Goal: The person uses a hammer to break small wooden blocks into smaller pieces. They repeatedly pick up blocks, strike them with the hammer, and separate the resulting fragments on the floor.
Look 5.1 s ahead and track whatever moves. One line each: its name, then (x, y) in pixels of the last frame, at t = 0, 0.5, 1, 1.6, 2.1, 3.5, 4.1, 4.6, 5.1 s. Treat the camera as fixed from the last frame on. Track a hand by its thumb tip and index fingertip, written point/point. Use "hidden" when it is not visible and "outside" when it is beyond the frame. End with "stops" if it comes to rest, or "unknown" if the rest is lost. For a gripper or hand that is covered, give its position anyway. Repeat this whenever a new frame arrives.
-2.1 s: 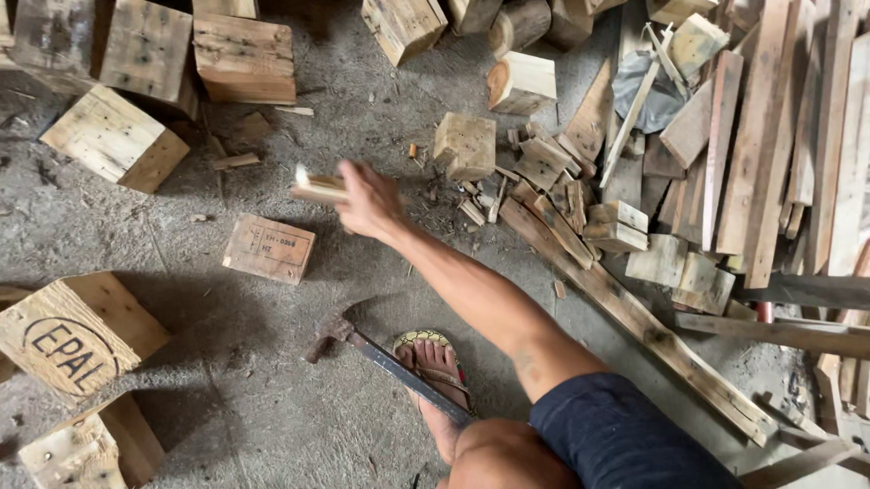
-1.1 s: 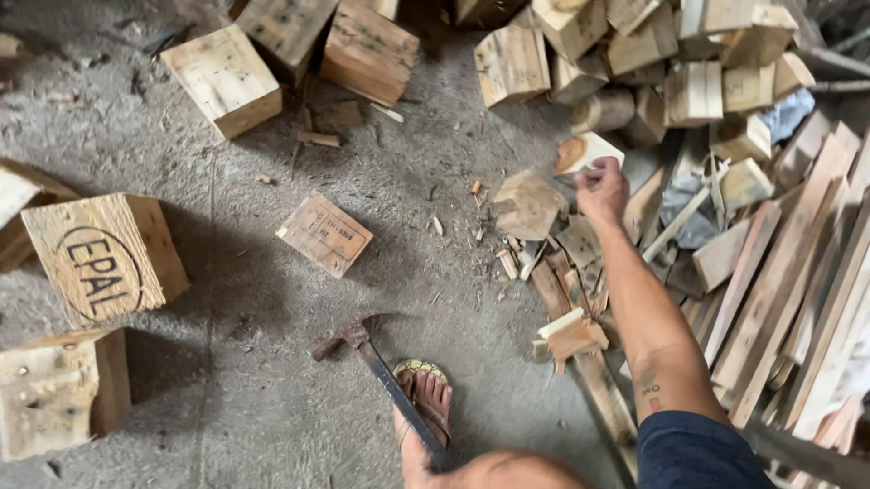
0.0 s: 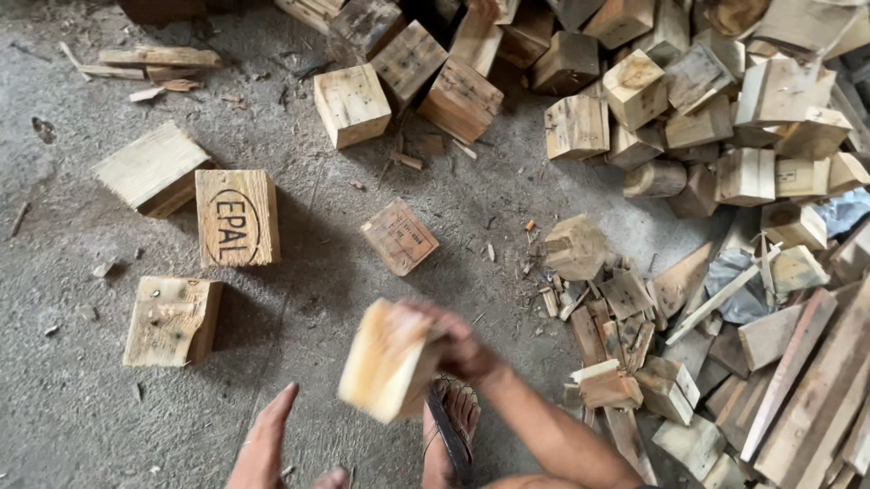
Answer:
claw hammer: (446, 424) (446, 424) (446, 424) (419, 372) (399, 359) (447, 447) (439, 369) (428, 370) (429, 365)
pale wooden block stamped QX2-4201: (390, 360) (347, 405) (321, 380) (316, 324) (346, 307) (356, 298) (326, 312) (310, 322) (305, 321)
left hand: (337, 457)/(290, 387) (337, 430)/(308, 373) (304, 387)/(303, 365) (341, 385)/(297, 355) (357, 348)/(302, 304) (352, 335)/(313, 296) (292, 327)/(325, 317) (268, 345)/(328, 326) (263, 345)/(319, 323)
right hand: (439, 351)/(403, 308) (394, 380)/(372, 354) (429, 365)/(430, 337) (431, 375)/(429, 349) (447, 336)/(442, 334) (450, 349)/(442, 329) (436, 381)/(444, 376) (427, 385)/(435, 382) (426, 380)/(434, 380)

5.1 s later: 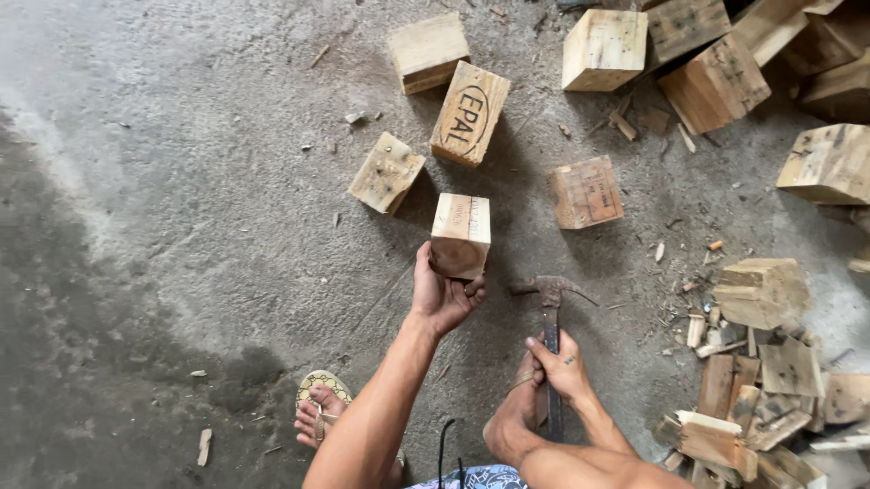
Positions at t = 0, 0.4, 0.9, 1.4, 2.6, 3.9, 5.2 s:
claw hammer: (551, 326) (548, 324) (530, 332) (524, 347) (524, 347) (546, 342) (605, 229)
pale wooden block stamped QX2-4201: (461, 235) (367, 177) (357, 185) (336, 195) (337, 197) (361, 176) (361, 176)
wooden block with nailed-on plank piece: (826, 163) (826, 163) (826, 163) (826, 163) (766, 220) (490, 227) (493, 222)
left hand: (423, 238)/(471, 243) (338, 206)/(377, 192) (371, 208)/(325, 201) (357, 211)/(334, 199) (365, 211)/(313, 215) (487, 275)/(464, 223) (489, 276)/(459, 216)
right hand: (530, 340)/(536, 345) (525, 339)/(533, 340) (508, 352)/(524, 337) (567, 335)/(572, 318) (787, 275)/(776, 247) (538, 354)/(536, 343) (561, 252)/(555, 247)

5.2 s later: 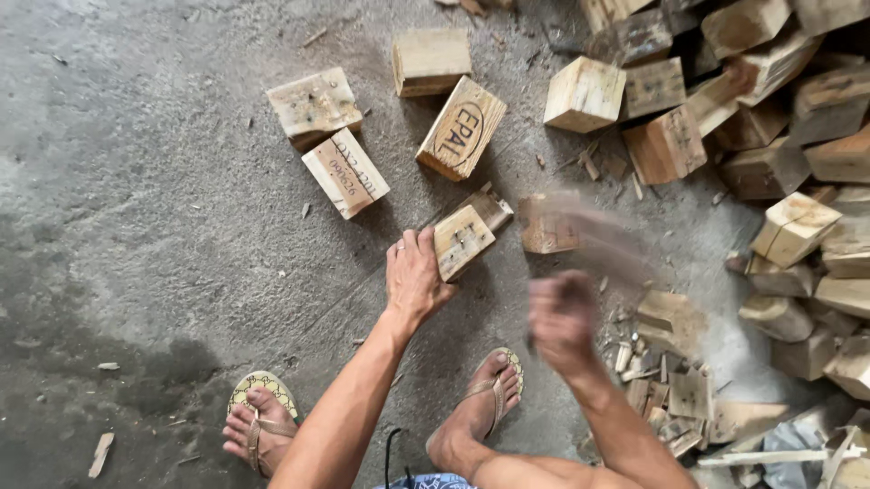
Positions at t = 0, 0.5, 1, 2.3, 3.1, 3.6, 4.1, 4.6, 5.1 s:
claw hammer: (585, 258) (733, 369) (763, 383) (559, 291) (613, 289) (585, 272) (538, 291) (542, 289) (516, 357)
wooden block with nailed-on plank piece: (465, 236) (471, 239) (478, 239) (483, 241) (496, 239) (497, 241) (500, 241) (505, 240) (464, 251)
left hand: (450, 289)/(430, 226) (455, 289)/(436, 233) (460, 290)/(443, 233) (470, 288)/(455, 236) (474, 286)/(466, 234) (477, 283)/(470, 234) (474, 271)/(472, 231) (477, 287)/(471, 236) (450, 269)/(419, 228)
right hand: (538, 274)/(531, 268) (664, 347)/(641, 321) (714, 380)/(718, 371) (544, 321)/(554, 292) (575, 330)/(582, 335) (566, 315)/(581, 293) (517, 307)/(523, 297) (527, 317)/(540, 306) (493, 376)/(497, 379)

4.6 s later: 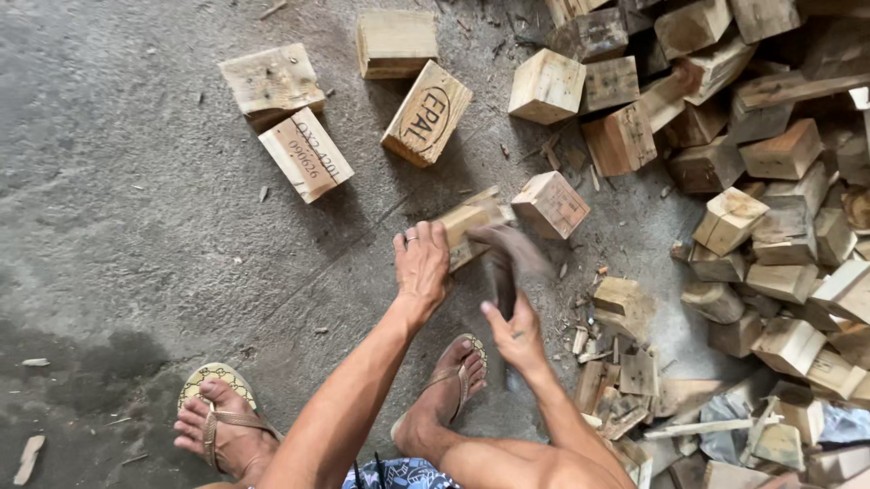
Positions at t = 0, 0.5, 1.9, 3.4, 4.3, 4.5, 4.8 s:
claw hammer: (504, 276) (478, 343) (455, 350) (520, 276) (484, 270) (500, 272) (479, 256)
wooden block with nailed-on plank piece: (469, 228) (426, 239) (435, 227) (423, 244) (447, 247) (457, 249) (446, 237)
left hand: (442, 275)/(436, 224) (415, 257)/(383, 216) (415, 293)/(400, 208) (400, 232)/(401, 230) (425, 228)/(429, 234) (435, 225)/(435, 231) (424, 212)/(431, 227)
right hand: (489, 303)/(502, 292) (457, 363)/(460, 365) (431, 366)/(437, 359) (510, 342)/(532, 281) (508, 340)/(508, 276) (528, 340)/(524, 277) (530, 357)/(512, 323)

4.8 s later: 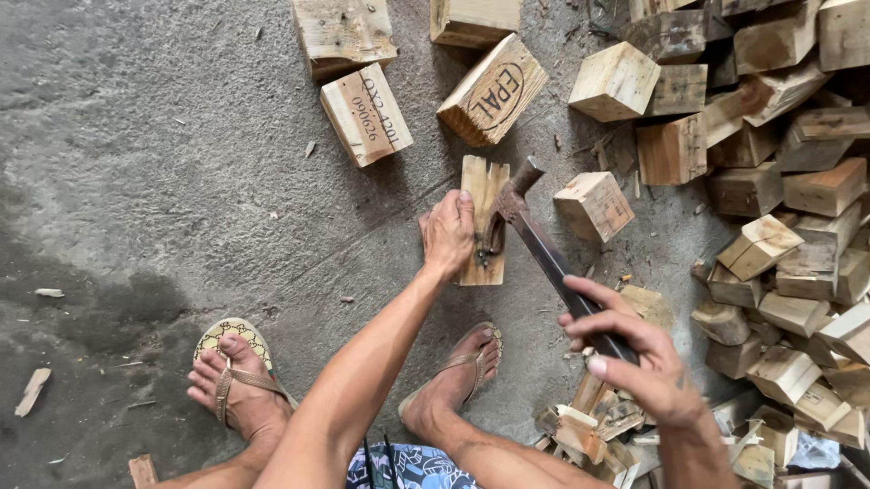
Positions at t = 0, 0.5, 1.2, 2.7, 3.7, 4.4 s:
claw hammer: (541, 250) (537, 250) (548, 200) (597, 172) (602, 207) (528, 238)
wooden block with nailed-on plank piece: (483, 221) (483, 222) (479, 208) (495, 205) (493, 245) (448, 210)
left hand: (467, 192)/(467, 209) (467, 204)/(464, 192) (457, 194)/(454, 185) (486, 263)/(471, 172) (459, 297)/(474, 222) (391, 263)/(412, 184)
right hand: (583, 360)/(568, 323) (595, 333)/(576, 312) (609, 189)/(601, 214) (662, 119)/(639, 144) (638, 204)/(624, 207) (539, 270)/(509, 257)

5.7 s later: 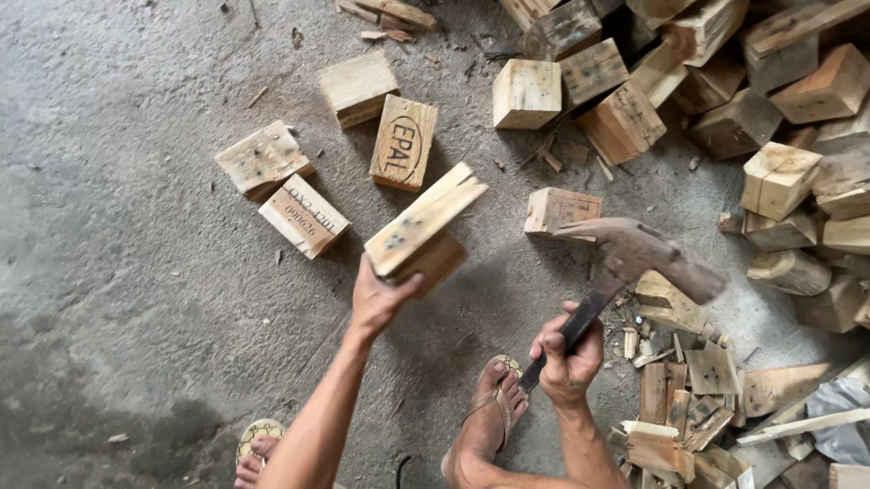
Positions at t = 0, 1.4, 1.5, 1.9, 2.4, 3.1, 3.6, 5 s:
claw hammer: (608, 285) (640, 370) (482, 271) (708, 311) (529, 229) (527, 254) (657, 388) (538, 265)
wooden block with nailed-on plank piece: (424, 234) (462, 222) (461, 220) (458, 216) (460, 217) (472, 219) (473, 219) (487, 218)
left hand: (420, 278)/(384, 246) (447, 265)/(408, 224) (437, 258)/(406, 220) (444, 263)/(404, 221) (448, 262)/(406, 221) (446, 263)/(417, 215) (446, 263)/(417, 213) (478, 271)/(449, 212)
right hand: (551, 336)/(567, 309) (640, 392)/(646, 345) (448, 288)/(462, 269) (685, 338)/(661, 323) (502, 271)/(511, 273) (503, 299)/(516, 302) (557, 319)/(553, 313) (524, 313)/(541, 311)

